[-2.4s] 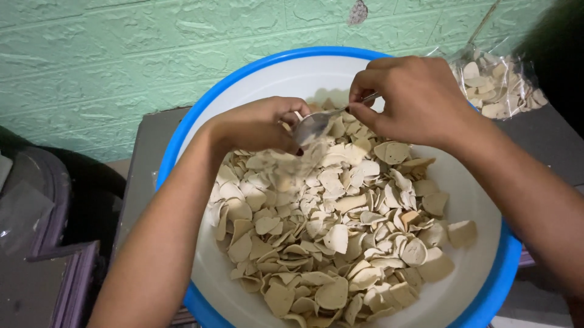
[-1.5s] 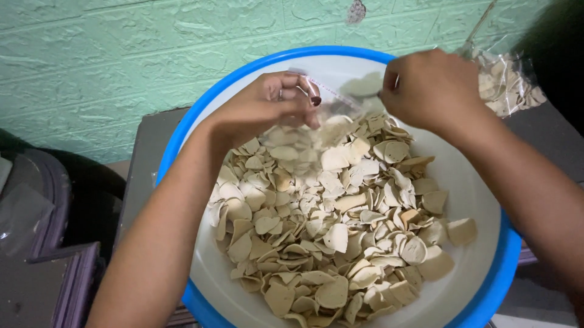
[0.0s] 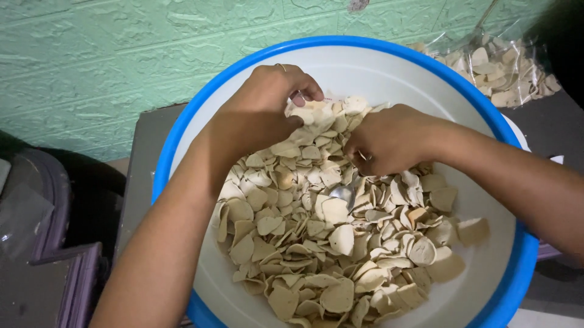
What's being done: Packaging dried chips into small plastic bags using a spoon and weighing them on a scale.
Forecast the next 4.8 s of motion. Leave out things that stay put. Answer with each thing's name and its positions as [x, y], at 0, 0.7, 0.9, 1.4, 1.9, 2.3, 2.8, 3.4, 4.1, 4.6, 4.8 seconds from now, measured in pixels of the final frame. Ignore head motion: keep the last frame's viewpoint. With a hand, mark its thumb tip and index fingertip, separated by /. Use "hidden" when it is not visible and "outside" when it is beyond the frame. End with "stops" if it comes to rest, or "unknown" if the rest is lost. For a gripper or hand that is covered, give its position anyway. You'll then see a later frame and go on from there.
metal spoon: [352, 182] [361, 132] [362, 125] [356, 137] [361, 159] [357, 166] [366, 168] [372, 175] [350, 130] [341, 140] [358, 166]
left hand: [292, 120]/[317, 101] [289, 124]/[337, 106] [306, 138]/[340, 110] [297, 139]/[331, 112] [296, 116]/[313, 107] [294, 116]/[310, 107] [295, 114]/[311, 107] [290, 110]/[320, 106] [297, 113]/[329, 116] [288, 113]/[323, 110] [289, 107]/[323, 109]
right hand: [361, 165]/[359, 166] [378, 120]/[382, 125] [379, 113]/[391, 117] [375, 120]/[392, 131] [381, 147]/[388, 144] [373, 154]/[381, 153] [375, 164]/[384, 162] [381, 165]/[397, 168] [361, 124]/[375, 131] [362, 129]/[376, 140] [377, 145]/[392, 153]

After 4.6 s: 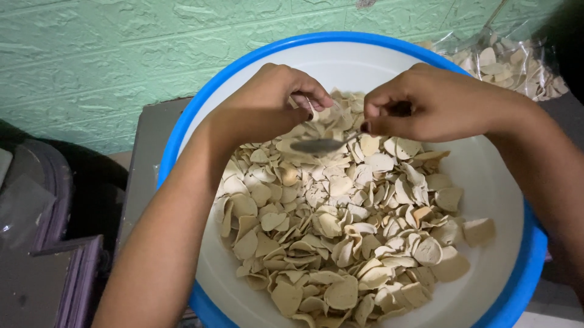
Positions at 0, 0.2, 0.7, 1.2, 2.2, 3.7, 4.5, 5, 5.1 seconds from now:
metal spoon: [347, 139] [363, 166] [349, 185] [351, 193] [350, 131] [350, 198] [358, 131] [351, 136] [352, 156]
small clear plastic bag of chips: [312, 133] [311, 136] [311, 134] [311, 135] [314, 134] [316, 145] [316, 142] [315, 136] [315, 136]
left hand: [294, 112]/[330, 109] [295, 105]/[329, 108] [294, 110]/[324, 103] [287, 106]/[324, 105] [292, 112]/[330, 111] [307, 116]/[323, 113] [296, 114]/[330, 112] [293, 115]/[326, 115] [286, 113]/[328, 113]
right hand: [369, 129]/[383, 141] [383, 146]/[398, 154] [362, 166]/[364, 168] [361, 185]/[367, 182] [366, 132]/[383, 134] [344, 207]/[342, 199] [370, 135]/[396, 125] [364, 136]/[386, 135] [372, 146]/[386, 145]

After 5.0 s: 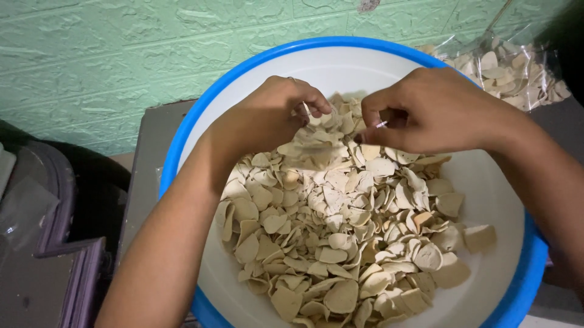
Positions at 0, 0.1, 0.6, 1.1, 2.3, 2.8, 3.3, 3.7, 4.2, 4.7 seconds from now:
metal spoon: [351, 139] [352, 159] [352, 201] [351, 211] [344, 160] [328, 163] [338, 118] [345, 95] [357, 57] hidden
small clear plastic bag of chips: [316, 139] [316, 139] [315, 141] [314, 141] [316, 140] [313, 140] [331, 131] [332, 131] [331, 114] hidden
left hand: [294, 119]/[327, 119] [288, 116]/[328, 117] [300, 119]/[320, 117] [301, 120]/[321, 116] [292, 115]/[329, 118] [303, 119]/[336, 120] [310, 103]/[321, 64] [320, 114]/[321, 63] [314, 87]/[318, 42] [279, 57]/[266, 28]
right hand: [365, 140]/[387, 139] [372, 150]/[387, 149] [361, 192]/[366, 179] [355, 201]/[359, 186] [353, 166]/[376, 153] [347, 171]/[341, 153] [352, 122]/[344, 122] [351, 123]/[346, 121] [357, 85]/[357, 83] unknown

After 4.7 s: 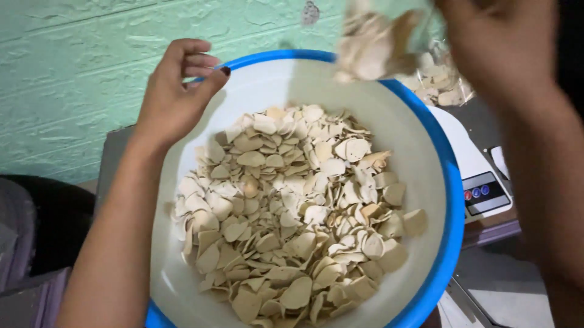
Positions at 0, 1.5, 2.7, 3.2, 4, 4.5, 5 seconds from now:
metal spoon: hidden [521, 72] [495, 75] outside [307, 139] [305, 159] [300, 158]
small clear plastic bag of chips: hidden [451, 137] [454, 116] [355, 50] [228, 63] [245, 70] [248, 71]
left hand: [225, 75]/[210, 49] [239, 132]/[222, 86] [245, 131]/[225, 84] [286, 120]/[282, 76] [261, 88]/[230, 56] [271, 93]/[242, 55] [268, 94]/[232, 49]

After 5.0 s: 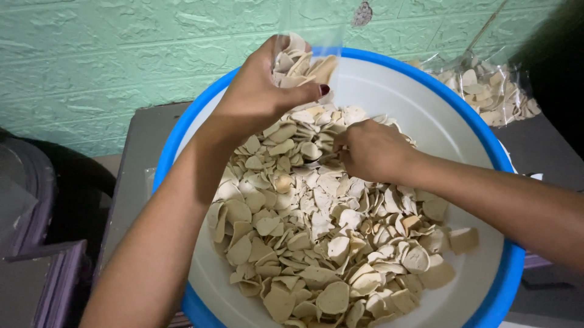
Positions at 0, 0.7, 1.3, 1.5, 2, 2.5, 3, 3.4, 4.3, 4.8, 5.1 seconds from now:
metal spoon: [330, 158] [333, 157] [336, 150] [334, 148] [337, 142] [370, 95] [346, 81] [353, 52] [360, 53] [453, 67] [497, 74]
small clear plastic bag of chips: [306, 59] [303, 61] [305, 62] [301, 61] [293, 62] [289, 101] [319, 105] [308, 84] [321, 80] [381, 44] [481, 21]
left hand: [323, 86]/[285, 37] [320, 93]/[294, 43] [322, 93]/[296, 47] [317, 91]/[295, 45] [305, 94]/[285, 49] [273, 141]/[282, 100] [306, 149]/[321, 88] [316, 131]/[313, 74] [331, 129]/[334, 60] [288, 59]/[273, 36] [286, 94]/[258, 52]
right hand: [348, 152]/[340, 158] [358, 150]/[353, 159] [350, 150]/[344, 157] [351, 147]/[345, 151] [349, 137]/[350, 139] [385, 76]/[410, 89] [364, 74]/[379, 76] [379, 43]/[397, 54] [344, 87]/[355, 62] [420, 13]/[418, 13] outside/[572, 0]

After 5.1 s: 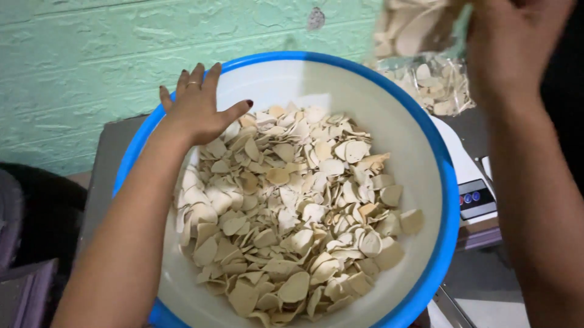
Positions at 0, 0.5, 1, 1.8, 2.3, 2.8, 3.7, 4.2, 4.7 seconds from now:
metal spoon: [440, 72] [499, 76] [457, 99] [470, 96] [469, 97] [465, 99] [545, 70] [509, 80] [550, 57]
small clear plastic bag of chips: [415, 26] [459, 120] [448, 139] [449, 139] [449, 139] [449, 139] [499, 99] [483, 105] [488, 108]
left hand: [248, 103]/[219, 65] [247, 111]/[214, 69] [247, 114]/[217, 69] [248, 113]/[218, 69] [248, 114]/[219, 69] [249, 113]/[219, 69] [249, 114]/[219, 70] stops
right hand: outside/[489, 3] [482, 107]/[474, 101] [460, 110]/[451, 114] [468, 107]/[464, 116] [465, 107]/[461, 116] [462, 109]/[455, 115] [528, 89]/[521, 95] [504, 91]/[496, 92] [537, 69]/[528, 76]

